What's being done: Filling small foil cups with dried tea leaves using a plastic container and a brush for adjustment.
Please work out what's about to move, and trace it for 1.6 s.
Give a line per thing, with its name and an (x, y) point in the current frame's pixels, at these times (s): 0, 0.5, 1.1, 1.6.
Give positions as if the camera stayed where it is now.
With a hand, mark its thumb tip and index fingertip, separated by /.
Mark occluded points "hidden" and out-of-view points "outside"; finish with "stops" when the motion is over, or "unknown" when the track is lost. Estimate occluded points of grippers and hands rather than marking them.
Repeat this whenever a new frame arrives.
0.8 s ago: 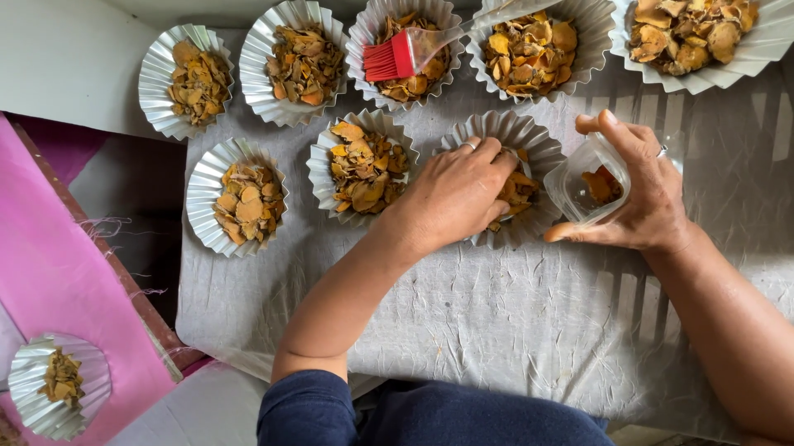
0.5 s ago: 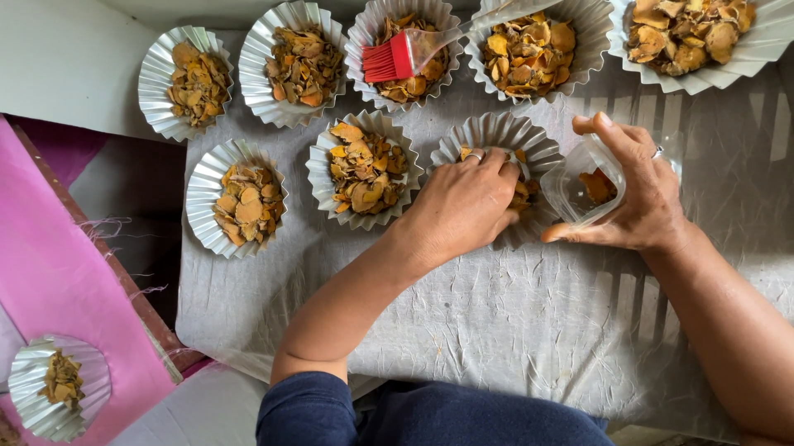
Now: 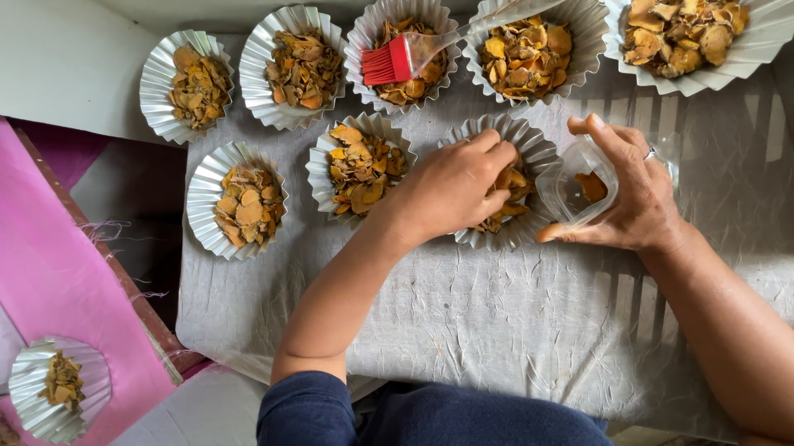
small clear plastic container: (578, 185) (567, 189) (573, 185) (633, 182)
pinch of dried orange slices: (511, 180) (545, 194) (571, 196) (628, 180)
left hand: (504, 197)/(506, 170) (549, 217)/(546, 179) (535, 214)/(570, 206) (504, 187)/(505, 171)
right hand: (544, 243)/(595, 122) (529, 242)/(576, 132) (537, 236)/(586, 125) (574, 248)/(658, 122)

